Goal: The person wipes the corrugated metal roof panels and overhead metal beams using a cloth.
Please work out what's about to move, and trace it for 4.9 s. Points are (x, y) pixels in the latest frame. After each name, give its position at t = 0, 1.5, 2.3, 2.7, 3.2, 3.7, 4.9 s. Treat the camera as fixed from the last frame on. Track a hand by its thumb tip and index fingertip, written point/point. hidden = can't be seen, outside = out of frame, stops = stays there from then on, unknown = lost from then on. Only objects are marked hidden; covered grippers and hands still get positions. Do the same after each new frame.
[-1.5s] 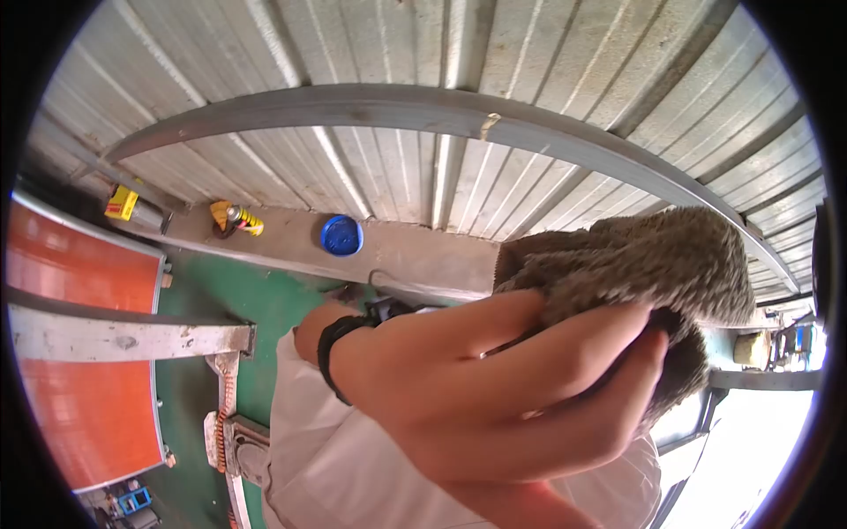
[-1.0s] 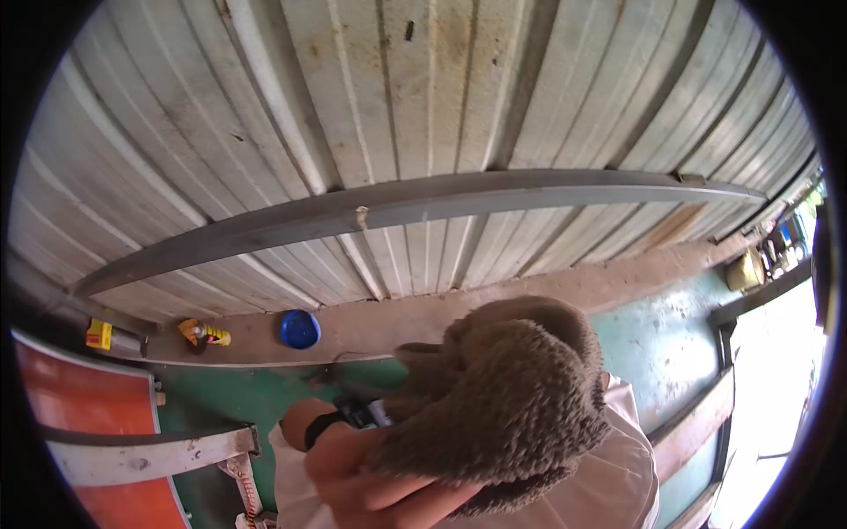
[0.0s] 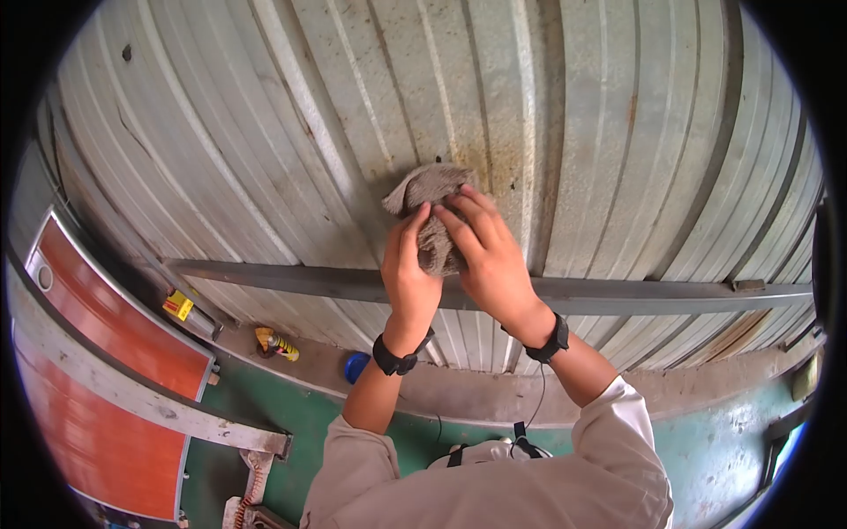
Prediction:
gray-brown cleaning cloth: (434, 209) (445, 260) (415, 225) (404, 180) (380, 241) (465, 259) (609, 293)
left hand: (436, 240)/(427, 204) (434, 288)/(432, 252) (381, 283)/(339, 251) (403, 234)/(387, 191) (380, 269)/(365, 234) (438, 281)/(452, 242) (596, 313)/(598, 299)
right hand: (465, 247)/(446, 207) (460, 302)/(441, 258) (431, 328)/(420, 300) (416, 259)/(416, 205) (399, 278)/(375, 247) (470, 293)/(467, 250) (605, 326)/(610, 296)

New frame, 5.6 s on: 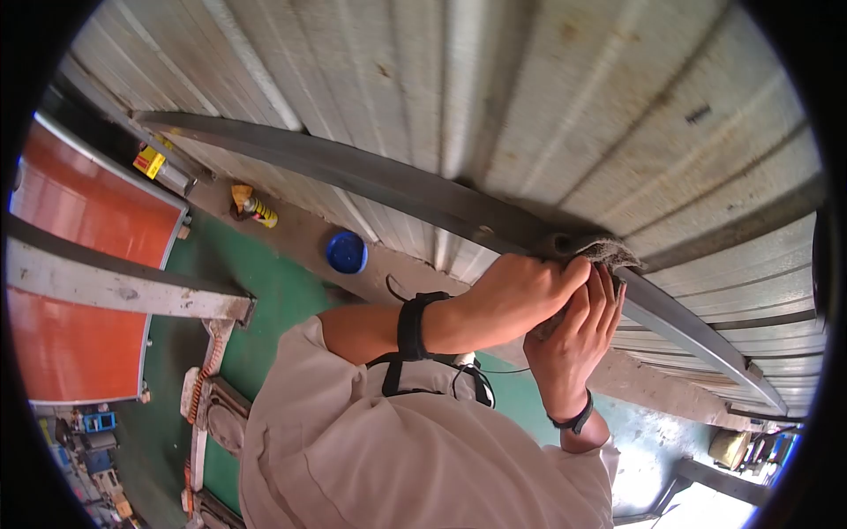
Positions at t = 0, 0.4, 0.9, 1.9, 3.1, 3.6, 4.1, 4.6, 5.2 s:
gray-brown cleaning cloth: (592, 262) (425, 191) (282, 102) (327, 71) (432, 4) (328, 112) (328, 62) (376, 103) (390, 102)
left hand: (553, 291)/(564, 267) (391, 223)/(394, 199) (284, 152)/(266, 112) (291, 101)/(296, 77) (349, 71)/(371, 21) (289, 141)/(297, 116) (292, 101)/(296, 71) (334, 134)/(339, 101) (353, 143)/(356, 108)
right hand: (553, 300)/(580, 270) (396, 237)/(404, 202) (276, 171)/(268, 127) (324, 150)/(300, 89) (381, 153)/(382, 44) (316, 214)/(310, 130) (329, 170)/(307, 82) (356, 203)/(345, 120) (366, 176)/(360, 120)

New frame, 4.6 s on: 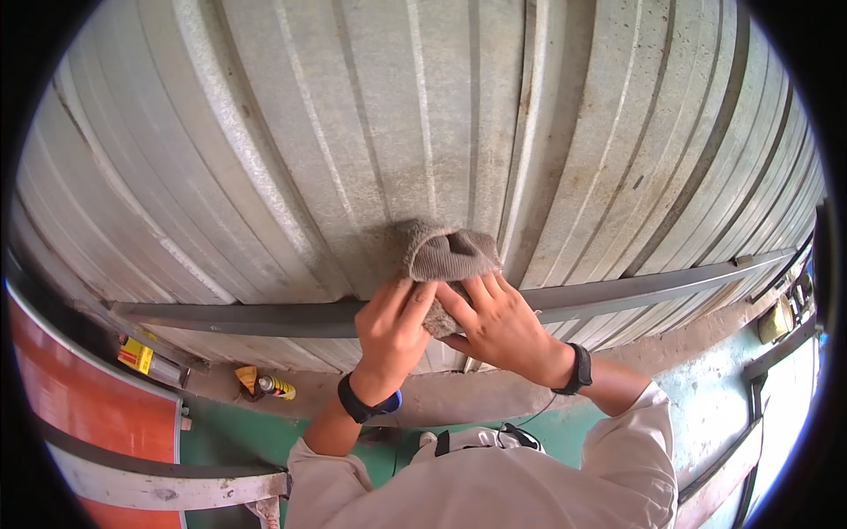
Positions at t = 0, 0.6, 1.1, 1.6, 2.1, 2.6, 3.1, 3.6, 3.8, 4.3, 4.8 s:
gray-brown cleaning cloth: (447, 259) (462, 255) (385, 309) (488, 303) (429, 316) (449, 346) (405, 347) (474, 352) (476, 339) (455, 357) (440, 344)
left hand: (421, 294)/(432, 267) (437, 295)/(446, 268) (360, 347)/(367, 307) (479, 338)/(487, 307) (418, 350)/(415, 328) (434, 370)/(432, 355) (405, 362)/(397, 347) (463, 367)/(464, 355) (469, 360)/(466, 350) (445, 369)/(445, 360) (430, 356)/(427, 347)
right hand: (449, 338)/(434, 280) (458, 315)/(451, 276) (387, 349)/(376, 323) (484, 337)/(489, 317) (420, 347)/(418, 326) (449, 374)/(445, 348) (421, 371)/(408, 351) (474, 376)/(473, 352) (475, 368)/(476, 344) (458, 381)/(452, 360) (439, 368)/(434, 345)

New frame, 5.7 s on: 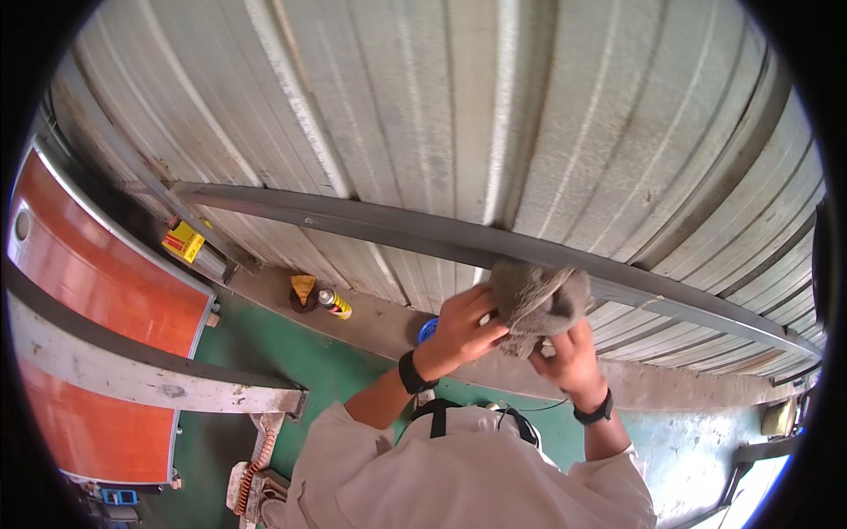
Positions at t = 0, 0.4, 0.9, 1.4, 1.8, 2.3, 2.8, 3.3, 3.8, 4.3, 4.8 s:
gray-brown cleaning cloth: (537, 302) (419, 181) (376, 126) (399, 179) (416, 116) (368, 213) (452, 234) (425, 235) (417, 275) (460, 292) (439, 277)
left hand: (504, 331)/(509, 319) (396, 213)/(393, 184) (367, 150)/(353, 118) (376, 198)/(377, 172) (396, 145)/(391, 107) (348, 244)/(353, 215) (442, 257)/(439, 244) (411, 257)/(409, 239) (413, 285)/(410, 269) (444, 304)/(446, 292) (429, 282)/(428, 267)
right hand: (532, 345)/(532, 316) (420, 230)/(410, 185) (406, 165)/(376, 119) (410, 224)/(402, 176) (432, 169)/(421, 108) (381, 256)/(368, 221) (450, 273)/(447, 239) (419, 276)/(418, 231) (424, 303)/(425, 296) (449, 313)/(449, 291) (444, 298)/(443, 282)

